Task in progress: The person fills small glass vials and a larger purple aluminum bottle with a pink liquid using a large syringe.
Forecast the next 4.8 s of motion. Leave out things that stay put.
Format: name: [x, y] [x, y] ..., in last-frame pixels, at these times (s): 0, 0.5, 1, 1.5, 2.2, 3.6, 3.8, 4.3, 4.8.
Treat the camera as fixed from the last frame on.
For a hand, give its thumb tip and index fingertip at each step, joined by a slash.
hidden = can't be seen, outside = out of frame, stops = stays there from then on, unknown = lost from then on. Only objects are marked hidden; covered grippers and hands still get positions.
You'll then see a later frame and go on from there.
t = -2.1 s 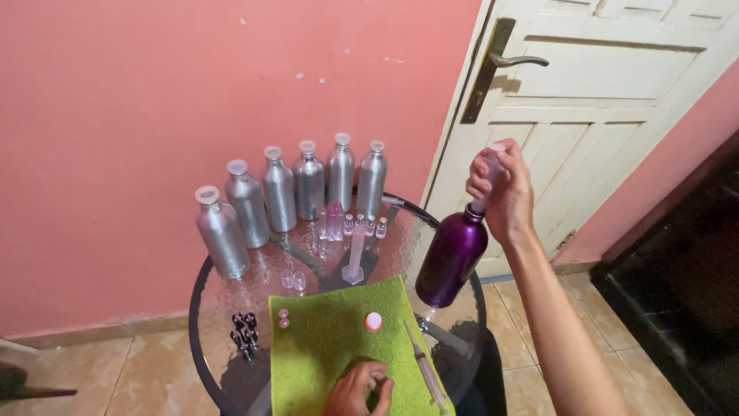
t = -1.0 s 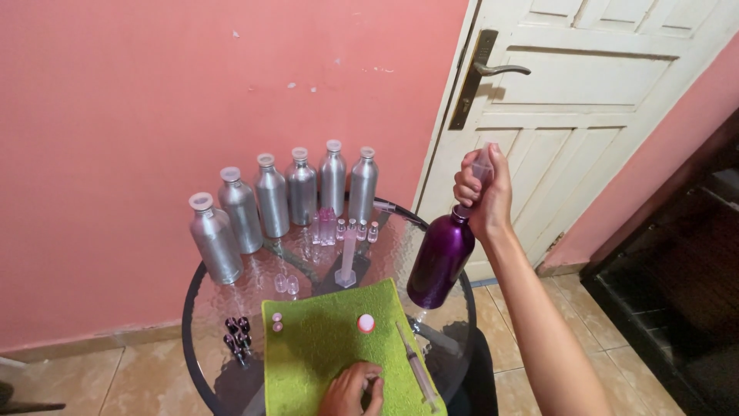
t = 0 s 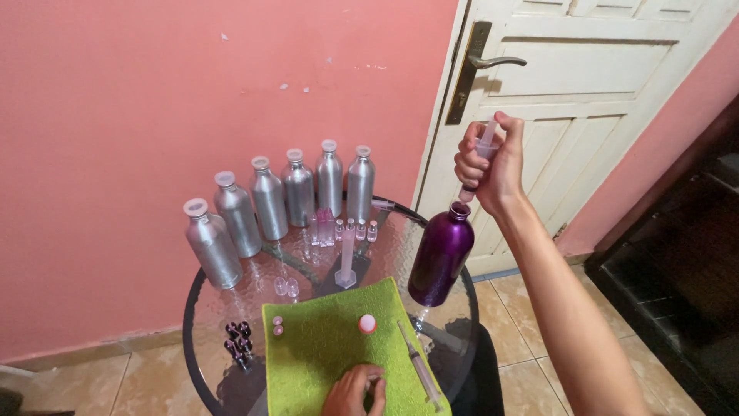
right hand: [495, 115]/[475, 150] [499, 107]/[472, 124] [485, 115]/[468, 125] [493, 117]/[474, 132] [505, 117]/[479, 154] [501, 121]/[483, 131] [503, 120]/[480, 131] [510, 121]/[477, 160] [502, 122]/[479, 161]

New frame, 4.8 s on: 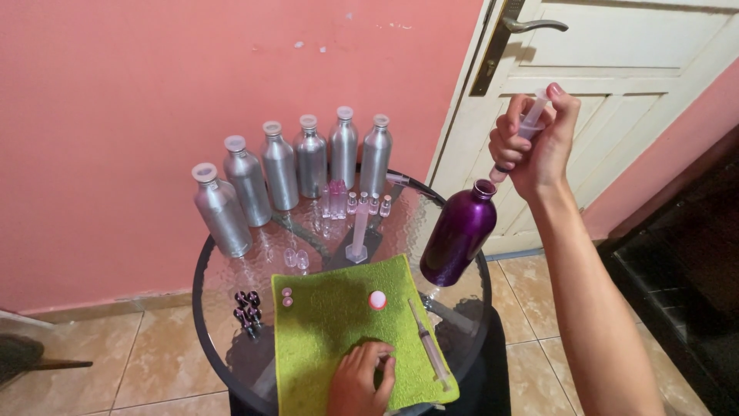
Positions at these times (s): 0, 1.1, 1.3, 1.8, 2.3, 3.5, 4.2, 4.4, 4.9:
large syringe with pink tube: [521, 135] [521, 133] [521, 133] [519, 135] [519, 135] [524, 127] [575, 115] [598, 112] [620, 106]
clear plastic graduated cylinder: [359, 231] [359, 231] [359, 231] [359, 231] [359, 231] hidden [361, 227] [364, 226] [377, 229]
left hand: [391, 361]/[392, 354] [390, 361]/[390, 354] [390, 361]/[391, 354] [390, 361]/[391, 355] [390, 361]/[391, 355] [378, 235]/[364, 212] [369, 243]/[351, 220] [364, 240]/[357, 224] [372, 243]/[368, 223]
right hand: [550, 90]/[516, 134] [546, 86]/[518, 128] [544, 88]/[518, 128] [541, 88]/[518, 126] [541, 90]/[518, 125] [552, 79]/[527, 117] [620, 72]/[579, 101] [628, 66]/[621, 82] [650, 63]/[652, 96]

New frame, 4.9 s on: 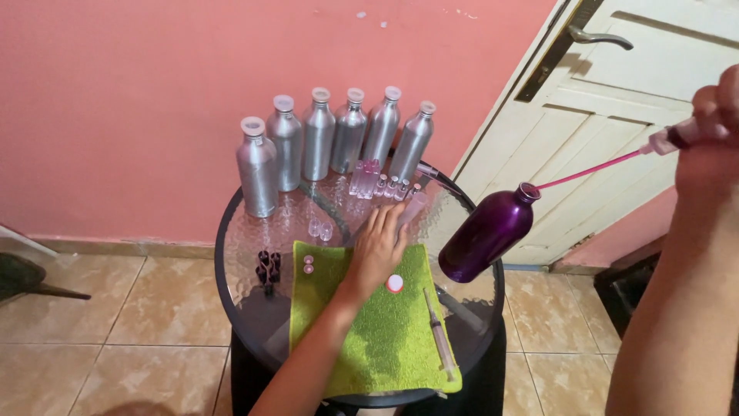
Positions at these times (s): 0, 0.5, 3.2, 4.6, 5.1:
large syringe with pink tube: [699, 129] [628, 105] [467, 146] hidden hidden
right hand: outside/[736, 124] outside/[646, 89] [558, 175]/[545, 179] unknown

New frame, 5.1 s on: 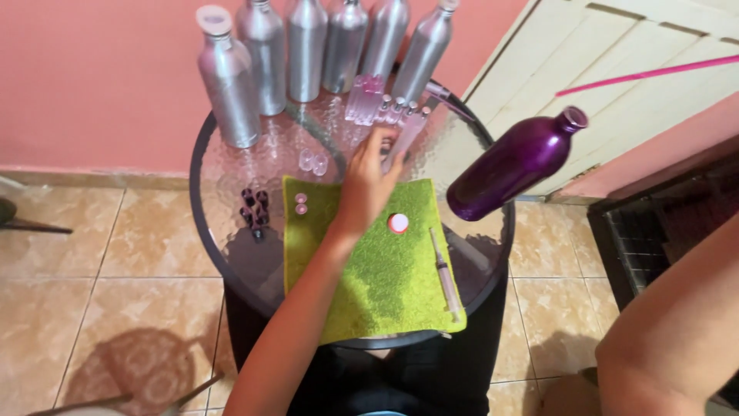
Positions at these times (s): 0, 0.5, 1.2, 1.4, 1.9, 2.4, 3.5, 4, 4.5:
large syringe with pink tube: hidden outside outside outside outside outside [575, 329] [440, 309] [445, 307]
left hand: [406, 156]/[401, 137] [402, 157]/[394, 129] [402, 156]/[393, 128] [402, 155]/[391, 129] [399, 156]/[390, 129] [398, 155]/[391, 131] [399, 158]/[402, 141] [405, 169]/[423, 162] [404, 244]/[402, 232]

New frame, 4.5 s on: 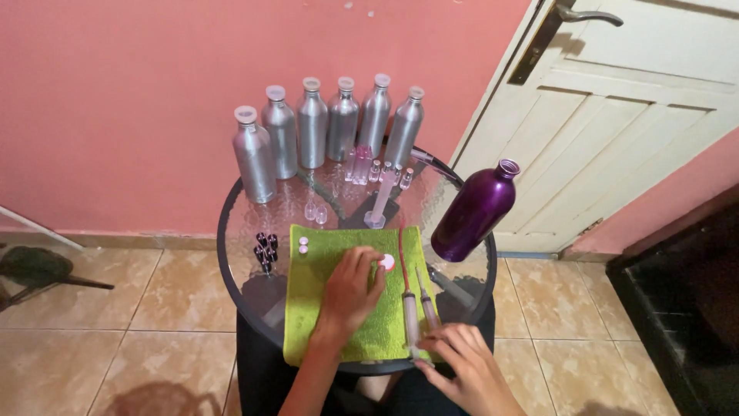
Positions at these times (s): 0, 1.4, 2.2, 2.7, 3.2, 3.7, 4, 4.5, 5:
white and red bottle cap: [386, 262] [394, 282] [427, 345] [537, 163] [508, 162] stops
left hand: [382, 268]/[381, 259] [399, 298]/[397, 270] [421, 341]/[437, 324] [382, 313]/[376, 291] [383, 313]/[377, 294] [382, 314]/[378, 296] stops
right hand: [415, 364]/[419, 344] [423, 359]/[426, 333] [427, 352]/[424, 343] [529, 169]/[531, 161] [503, 160]/[507, 167] [506, 162]/[501, 155] [505, 162]/[505, 151] [517, 157]/[524, 145] [500, 159]/[516, 154]

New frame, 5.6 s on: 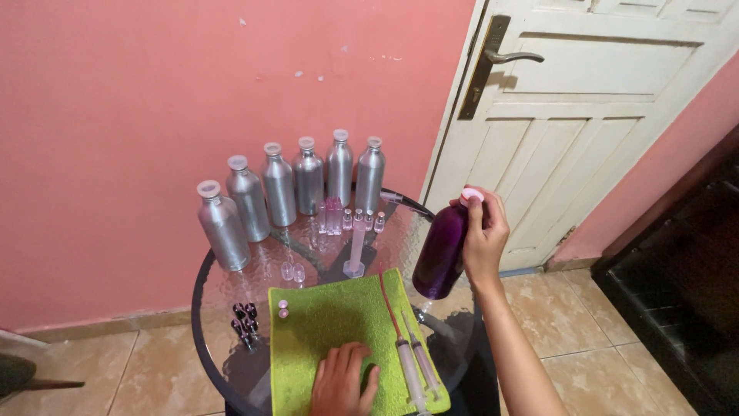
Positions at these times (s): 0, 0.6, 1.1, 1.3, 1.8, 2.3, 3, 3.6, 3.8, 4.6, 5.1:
right hand: [476, 195]/[465, 193] [469, 196]/[470, 196] [461, 195]/[474, 192] [474, 196]/[474, 186] [466, 196]/[473, 193] [468, 196]/[470, 191] [478, 198]/[469, 191] [472, 197]/[467, 189] [463, 196]/[474, 192] [485, 202]/[480, 187] [484, 202]/[473, 184]

